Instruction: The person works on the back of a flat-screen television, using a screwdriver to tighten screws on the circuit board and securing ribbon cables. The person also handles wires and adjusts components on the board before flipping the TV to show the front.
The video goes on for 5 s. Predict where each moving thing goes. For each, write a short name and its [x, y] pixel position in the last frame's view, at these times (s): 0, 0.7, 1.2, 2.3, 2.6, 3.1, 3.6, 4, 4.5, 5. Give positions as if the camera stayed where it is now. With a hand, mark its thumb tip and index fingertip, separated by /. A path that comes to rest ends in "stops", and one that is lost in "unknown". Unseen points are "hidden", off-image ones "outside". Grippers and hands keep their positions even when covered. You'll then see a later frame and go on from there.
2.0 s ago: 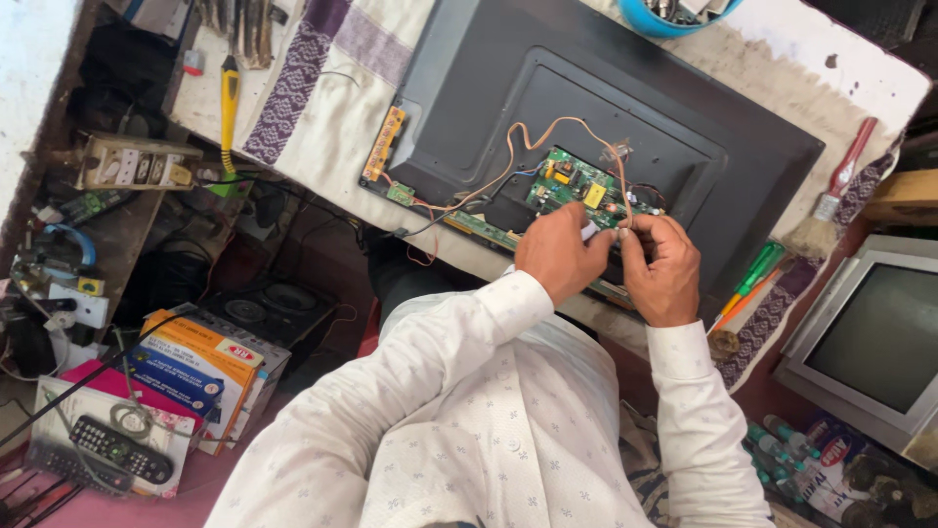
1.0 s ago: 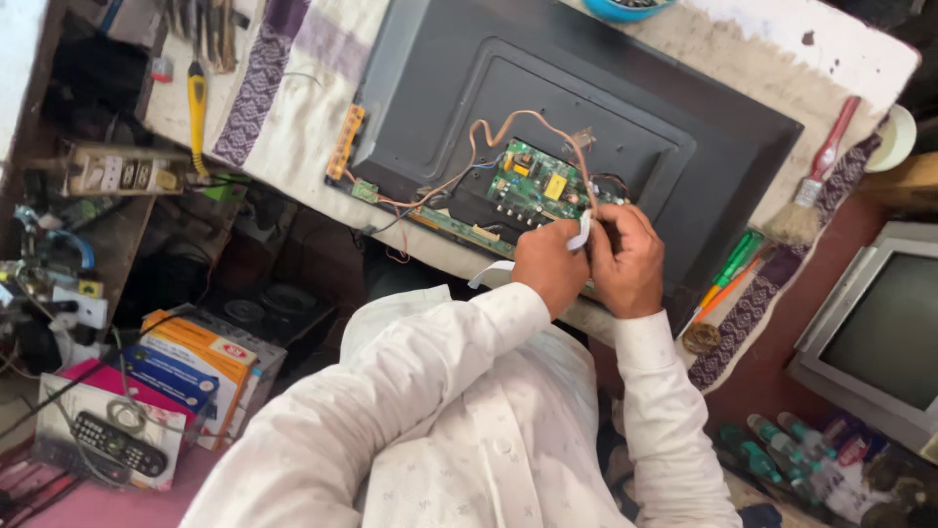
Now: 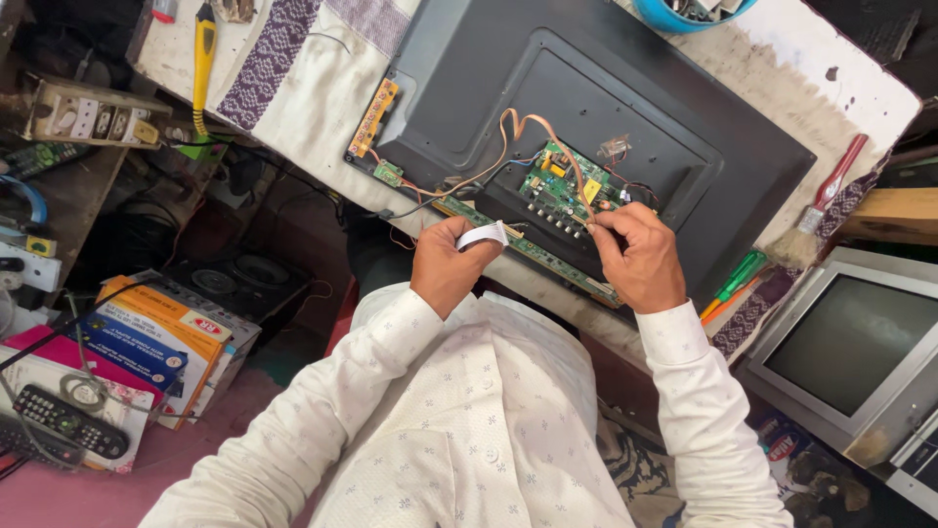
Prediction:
white flat ribbon cable: [482, 235] [465, 232] [456, 229] [453, 225] [452, 224] [450, 223] [455, 226] [452, 227] [433, 225] [389, 220]
orange wire with small green board: [513, 114] [521, 113] [528, 110] [532, 114] [532, 115] [528, 113] [505, 105] [502, 99] [504, 102] [494, 99]
left hand: [498, 239]/[480, 254] [483, 234]/[468, 250] [473, 234]/[459, 248] [470, 229]/[457, 243] [470, 229]/[459, 239] [467, 229]/[456, 240] [471, 234]/[462, 239] [470, 236]/[460, 240] [450, 234]/[440, 241] [378, 233]/[391, 239]
right hand: [593, 226]/[594, 218] [599, 221]/[600, 206] [601, 221]/[602, 215] [604, 223]/[605, 221] [602, 225]/[603, 222] [604, 224]/[605, 213] [607, 220]/[601, 207] [599, 224]/[602, 218] [602, 222]/[606, 219] [555, 228]/[563, 204]

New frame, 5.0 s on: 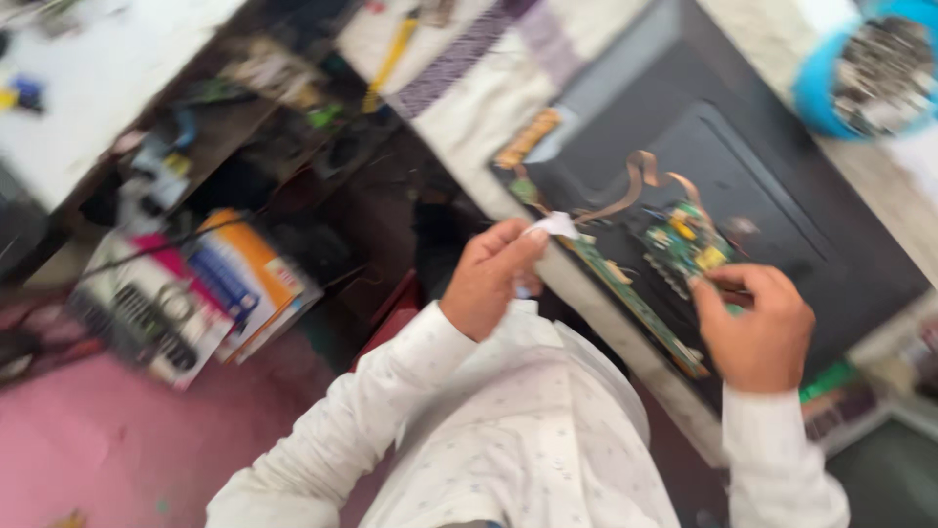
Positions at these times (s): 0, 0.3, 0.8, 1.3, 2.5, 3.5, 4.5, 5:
white flat ribbon cable: [548, 229] [414, 246] [368, 274] hidden hidden hidden hidden hidden
orange wire with small green board: [645, 158] [628, 173] stops
pink wire with button strip: hidden hidden hidden [480, 245] [534, 217] [547, 137] [564, 196] [702, 284]
left hand: [536, 236]/[540, 246] [342, 194]/[365, 220] [372, 266]/[382, 261] [177, 118]/[180, 122] [520, 194]/[532, 197] [551, 201]/[549, 175] [523, 190]/[534, 160] [612, 250]/[622, 233]
right hand: [677, 291]/[693, 272] [449, 303]/[446, 283] [311, 278]/[307, 237] [464, 307]/[471, 295] [534, 268]/[538, 278] [570, 117]/[553, 114] [658, 241]/[660, 220] [806, 369]/[818, 368]

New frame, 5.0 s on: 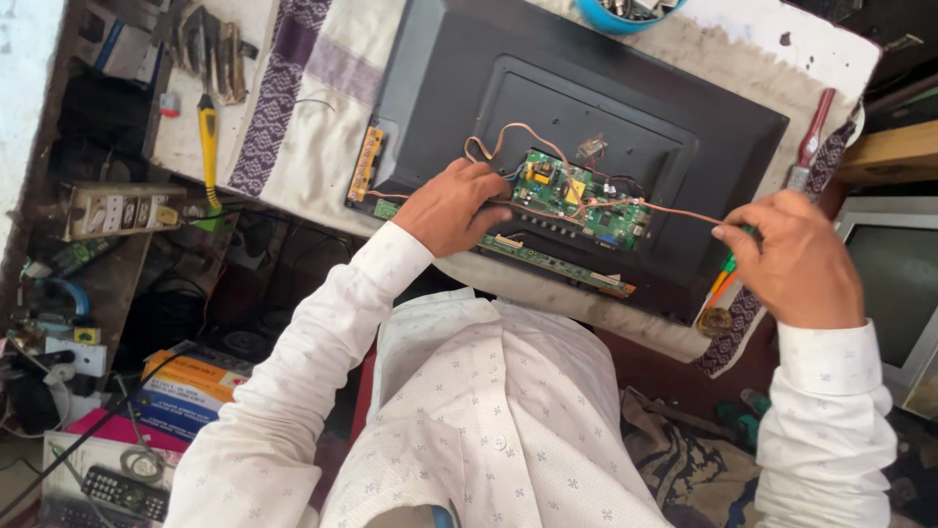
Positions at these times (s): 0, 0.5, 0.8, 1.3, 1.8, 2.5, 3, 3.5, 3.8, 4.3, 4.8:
orange wire with small green board: [476, 142] [476, 142] [476, 142] [476, 142] [476, 142] [476, 142] [476, 142] [476, 142] [509, 121] [517, 113] [511, 107]
pink wire with button strip: [586, 207] [530, 136] [534, 145] [516, 156] [496, 151] [490, 162] [477, 164] [477, 164] [500, 141] [511, 131] [510, 101]
black power cord: [407, 244] [407, 244] [407, 244] [407, 244] [409, 251] [412, 260] [434, 295] [430, 256] [480, 151] [478, 187] [478, 187]
left hand: [501, 215]/[501, 195] [523, 210]/[549, 181] [570, 238]/[576, 222] [564, 256]/[564, 254] [494, 240]/[495, 240] [419, 265]/[390, 258] [422, 309]/[419, 296] [427, 275]/[417, 261] [490, 165]/[464, 140] [480, 134]/[477, 112] [486, 103]/[498, 85]
right hand: [722, 228]/[733, 221] [629, 226]/[614, 219] [603, 233]/[589, 225] [582, 252]/[581, 252] [577, 223]/[579, 220] [575, 223]/[577, 217] [563, 242]/[567, 232] [529, 220]/[530, 214] [558, 128]/[567, 96] [535, 143]/[535, 96] [558, 101]/[547, 93]

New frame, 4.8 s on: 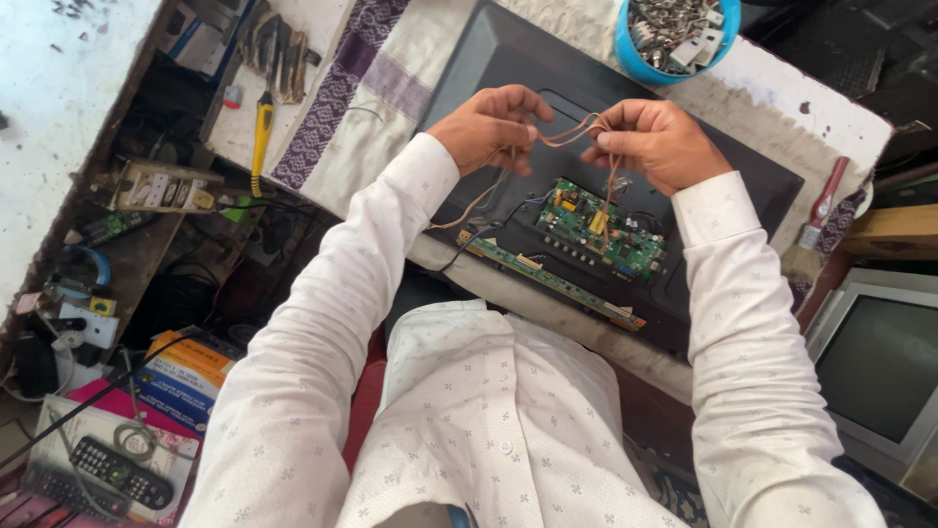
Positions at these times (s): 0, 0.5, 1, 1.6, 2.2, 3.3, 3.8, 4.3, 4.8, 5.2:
orange wire with small green board: [554, 141] [560, 137] [568, 137] [564, 151] [575, 169] [563, 163] [566, 166] [567, 171] [568, 180] [567, 185]
pink wire with button strip: [557, 136] [556, 146] [562, 141] [561, 154] [571, 172] [556, 164] [560, 168] [561, 172] [561, 180] [424, 207]
left hand: [531, 135]/[544, 120] [537, 145]/[538, 145] [550, 153]/[540, 148] [565, 168]/[553, 159] [567, 177]/[565, 153] [558, 171]/[551, 156] [557, 177]/[564, 152] [554, 172]/[558, 168] [553, 173]/[559, 173] [553, 174]/[562, 176]
right hand: [600, 140]/[590, 132] [589, 134]/[588, 112] [593, 135]/[589, 127] [583, 143]/[586, 137] [591, 191]/[575, 125] [571, 167]/[566, 153] [573, 163]/[572, 149] [582, 181]/[568, 170] [589, 185]/[578, 177] [595, 191]/[577, 183]

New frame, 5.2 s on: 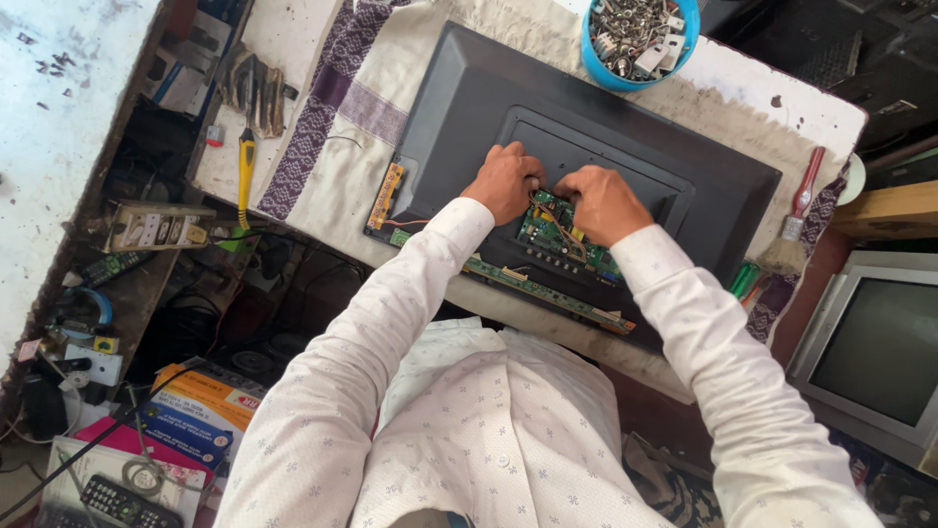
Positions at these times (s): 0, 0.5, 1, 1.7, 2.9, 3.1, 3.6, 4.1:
orange wire with small green board: [545, 191] [551, 189] [547, 197] [546, 211] [476, 230] stops
pink wire with button strip: [410, 221] [412, 218] [412, 216] [407, 215] [441, 231] stops
black power cord: hidden hidden hidden hidden [440, 316] [433, 306] [488, 304] [564, 372]
left hand: [533, 180]/[542, 182] [527, 191]/[547, 184] [529, 190]/[545, 187] [532, 192]/[549, 188] [414, 303]/[405, 279] [391, 319]/[394, 307] [332, 301]/[341, 300] [271, 320]/[277, 317]
right hand: [575, 194]/[557, 188] [575, 200]/[558, 192] [569, 194]/[560, 169] [674, 168]/[677, 161] [424, 343]/[430, 310] [389, 315]/[388, 298] [365, 384]/[360, 380] [515, 455]/[511, 478]

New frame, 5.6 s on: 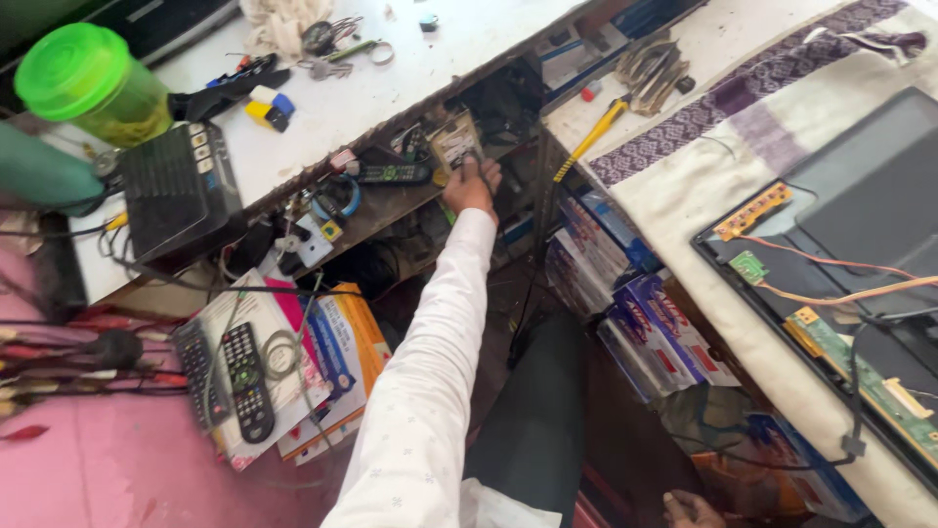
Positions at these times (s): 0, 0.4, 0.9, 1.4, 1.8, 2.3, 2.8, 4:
black power cord: [852, 446] [833, 460] [836, 463] [881, 463] stops
left hand: [470, 159]/[477, 158] [456, 154]/[462, 153] [468, 149]/[473, 157] [674, 265]/[682, 249] [736, 270]/[758, 246] [734, 279]/[761, 241] [735, 279]/[761, 239] [739, 280]/[755, 232]
right hand: [649, 459]/[662, 459] [659, 498]/[665, 496] [666, 504]/[670, 502] [665, 498]/[672, 495] outside outside outside outside

